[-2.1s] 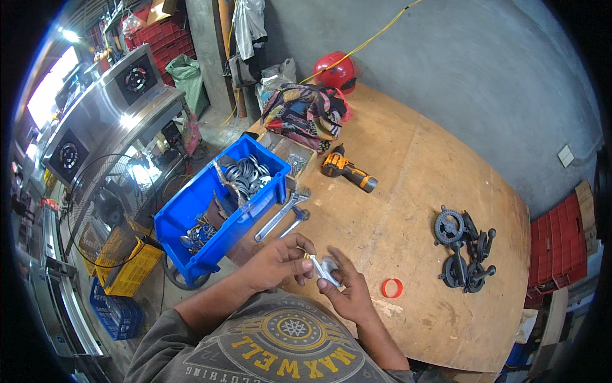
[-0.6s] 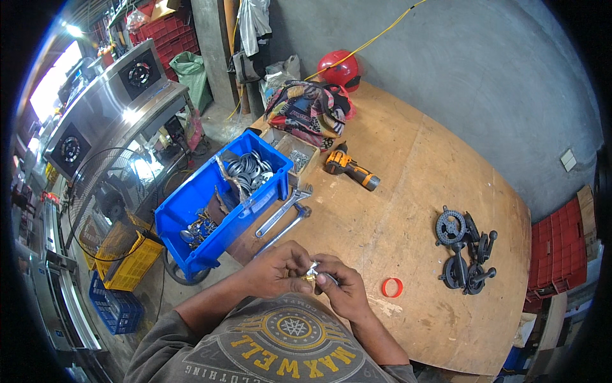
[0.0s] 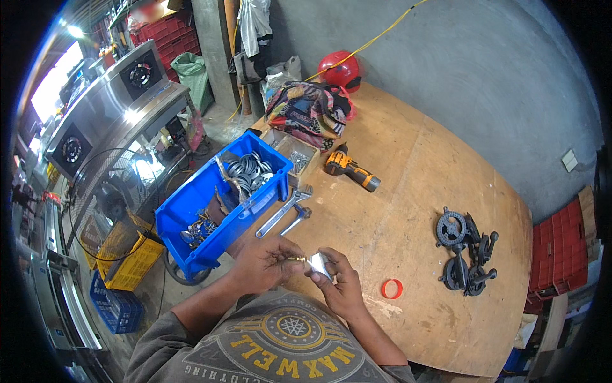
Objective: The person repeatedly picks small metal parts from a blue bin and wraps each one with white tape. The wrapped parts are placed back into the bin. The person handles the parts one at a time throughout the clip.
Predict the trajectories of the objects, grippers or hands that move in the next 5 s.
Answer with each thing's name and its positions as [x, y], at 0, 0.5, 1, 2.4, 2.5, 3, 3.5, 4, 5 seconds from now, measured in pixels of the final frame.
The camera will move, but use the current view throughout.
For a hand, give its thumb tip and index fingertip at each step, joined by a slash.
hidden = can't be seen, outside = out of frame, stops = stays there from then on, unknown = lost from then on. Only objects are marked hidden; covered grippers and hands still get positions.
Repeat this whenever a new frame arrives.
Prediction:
white thread seal tape roll: [321, 265] [310, 276] [312, 281] [322, 244] [322, 243] [306, 250] [302, 263] [307, 257] [300, 281]
small brass fitting: [300, 259] [297, 245] [289, 244] [306, 275] [306, 274] [300, 264] [293, 244] [291, 245] [287, 245]
left hand: [300, 269]/[297, 255] [301, 252]/[298, 242] [290, 250]/[291, 239] [301, 281]/[301, 271] [301, 281]/[301, 270] [293, 268]/[298, 257] [291, 251]/[288, 243] [294, 266]/[294, 260] [283, 251]/[283, 244]
right hand: [312, 274]/[318, 257] [305, 292]/[306, 280] [307, 295]/[307, 288] [331, 275]/[315, 240] [329, 276]/[314, 240] [316, 282]/[300, 252] [307, 288]/[298, 271] [314, 291]/[300, 255] [317, 313]/[294, 275]

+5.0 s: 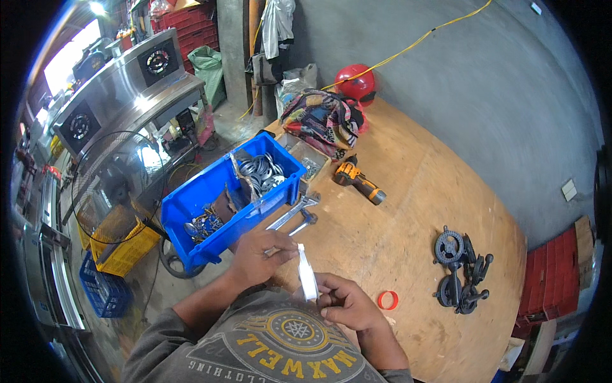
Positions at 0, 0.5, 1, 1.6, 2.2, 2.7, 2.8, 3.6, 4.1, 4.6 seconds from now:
white thread seal tape roll: [308, 282] [316, 246] [304, 279] [302, 260] [307, 268] [312, 272] [312, 273] [330, 284] [309, 276] [288, 268]
small brass fitting: [297, 247] [308, 276] [299, 254] [297, 260] [299, 259] [305, 267] [306, 267] hidden hidden hidden
left hand: [293, 253]/[294, 246] [301, 285]/[303, 277] [295, 260]/[294, 254] [294, 267]/[290, 261] [297, 264]/[301, 250] [305, 274]/[306, 263] [305, 275]/[305, 264] [278, 263]/[275, 240] [201, 222]/[207, 213] [215, 226]/[219, 224]
right hand: [322, 315]/[302, 276] [325, 278]/[309, 238] [324, 309]/[296, 274] [298, 277]/[294, 258] [303, 263]/[302, 255] [309, 272]/[312, 270] [311, 273]/[314, 271] [328, 281]/[327, 279] [308, 274]/[307, 272] [286, 264]/[286, 264]

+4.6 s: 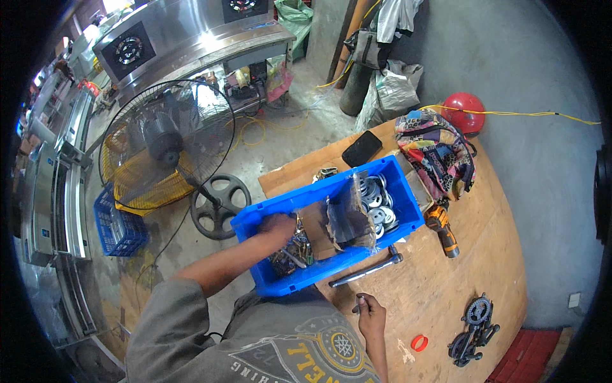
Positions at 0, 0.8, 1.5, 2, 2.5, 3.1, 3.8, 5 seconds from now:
white thread seal tape roll: [361, 303] [399, 274] [424, 263] [425, 266] [419, 265] [432, 266] [382, 273] [418, 286]
small brass fitting: hidden [389, 277] [401, 279] [399, 287] [396, 295] [393, 293] [391, 256] hidden
left hand: [286, 226]/[289, 222] [386, 281]/[389, 276] [402, 279]/[401, 272] [404, 287]/[402, 274] [395, 301]/[390, 287] [391, 304]/[397, 288] [389, 262]/[382, 251] [390, 280]/[395, 271]
right hand: [361, 299]/[358, 296] [401, 270]/[396, 257] [398, 283]/[404, 266] [393, 288]/[401, 271] [400, 299]/[404, 271] [412, 283]/[427, 268] [370, 285]/[381, 274] [421, 308]/[416, 277]

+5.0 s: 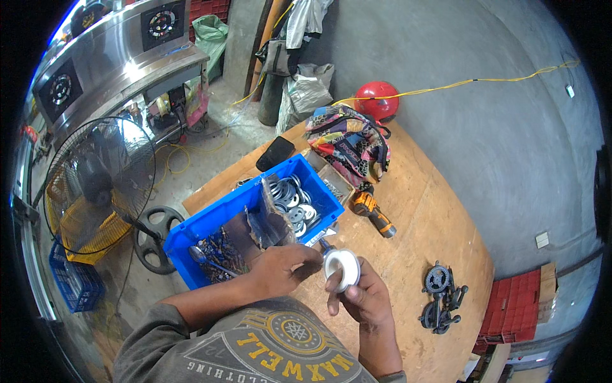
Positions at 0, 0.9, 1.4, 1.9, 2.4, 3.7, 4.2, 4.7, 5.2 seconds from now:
white thread seal tape roll: [341, 269] [315, 260] [304, 278] [324, 273] [335, 252] [324, 237] [308, 254] [306, 268] [320, 268]
small brass fitting: hidden [314, 262] [302, 246] [310, 255] [316, 271] [316, 274] [304, 242] [305, 243] [309, 253]
left hand: [316, 270]/[319, 260] [307, 264]/[309, 253] [300, 251]/[298, 244] [302, 262]/[302, 256] [308, 275]/[308, 270] [311, 275]/[308, 270] [299, 245]/[302, 241] [300, 248]/[301, 242] [300, 254]/[306, 249]
right hand: [350, 289]/[339, 261] [307, 278]/[309, 252] [302, 298]/[299, 276] [334, 289]/[319, 266] [345, 272]/[329, 244] [325, 262]/[319, 228] [307, 271]/[308, 246] [304, 290]/[302, 262] [322, 287]/[313, 266]

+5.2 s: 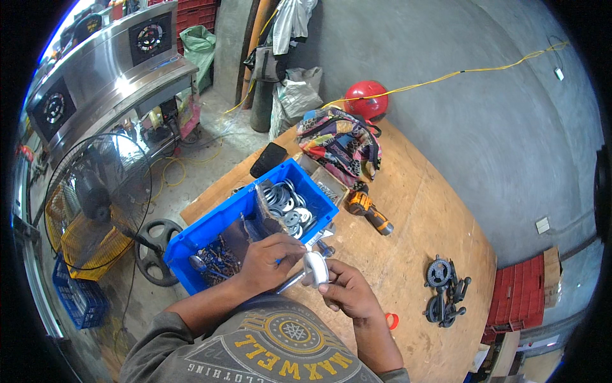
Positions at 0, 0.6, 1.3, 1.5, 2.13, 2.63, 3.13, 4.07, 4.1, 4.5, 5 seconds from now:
white thread seal tape roll: [317, 269] [323, 243] [312, 258] [314, 263] [309, 287] [335, 303] [352, 309] [354, 315] [355, 314] [355, 300] [350, 308]
small brass fitting: [305, 254] [311, 265] [306, 260] [306, 259] [301, 283] [328, 297] [346, 301] hidden hidden hidden hidden
left hand: [297, 256]/[302, 251] [306, 272]/[294, 268] [300, 260]/[285, 257] [301, 263]/[286, 258] [299, 290]/[302, 278] [327, 302]/[326, 297] [345, 304]/[343, 299] [300, 268]/[300, 253] [304, 273]/[305, 257] [209, 254]/[211, 244] [208, 253]/[205, 245]
right hand: [320, 287]/[310, 267] [321, 256]/[318, 238] [309, 269]/[309, 254] [308, 267]/[308, 254] [305, 288]/[306, 283] [331, 304]/[329, 301] [349, 308]/[348, 305] [354, 311]/[352, 309] [355, 311]/[353, 309] [355, 296]/[354, 295] [349, 304]/[348, 303]

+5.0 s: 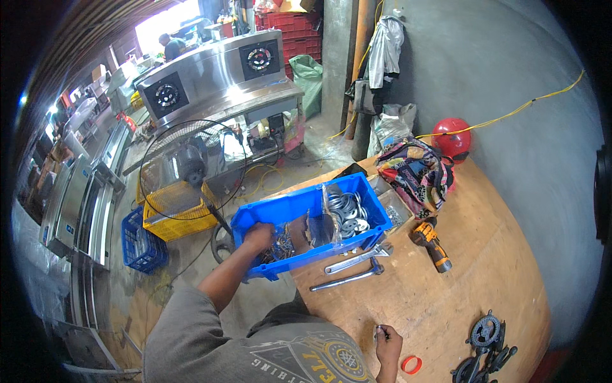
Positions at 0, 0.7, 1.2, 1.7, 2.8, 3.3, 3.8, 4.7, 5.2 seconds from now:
white thread seal tape roll: [378, 334] [369, 300] [379, 299] [382, 300] [381, 310] [385, 315] [394, 305] [373, 326] [403, 315]
small brass fitting: hidden [361, 319] [368, 316] [370, 316] [370, 326] [372, 328] [372, 328] [377, 293] [381, 314]
left hand: [272, 239]/[272, 232] [357, 321]/[367, 305] [365, 315]/[369, 302] [365, 320]/[371, 307] [370, 325]/[372, 309] [369, 328]/[371, 314] [370, 328]/[368, 315] [373, 298]/[366, 294] [371, 317]/[378, 312]
right hand: [379, 329]/[379, 328] [366, 310]/[363, 306] [368, 320]/[369, 310] [369, 320]/[373, 309] [368, 327]/[387, 310] [373, 330]/[382, 319] [381, 324]/[389, 313] [363, 340]/[367, 327] [404, 332]/[399, 307]

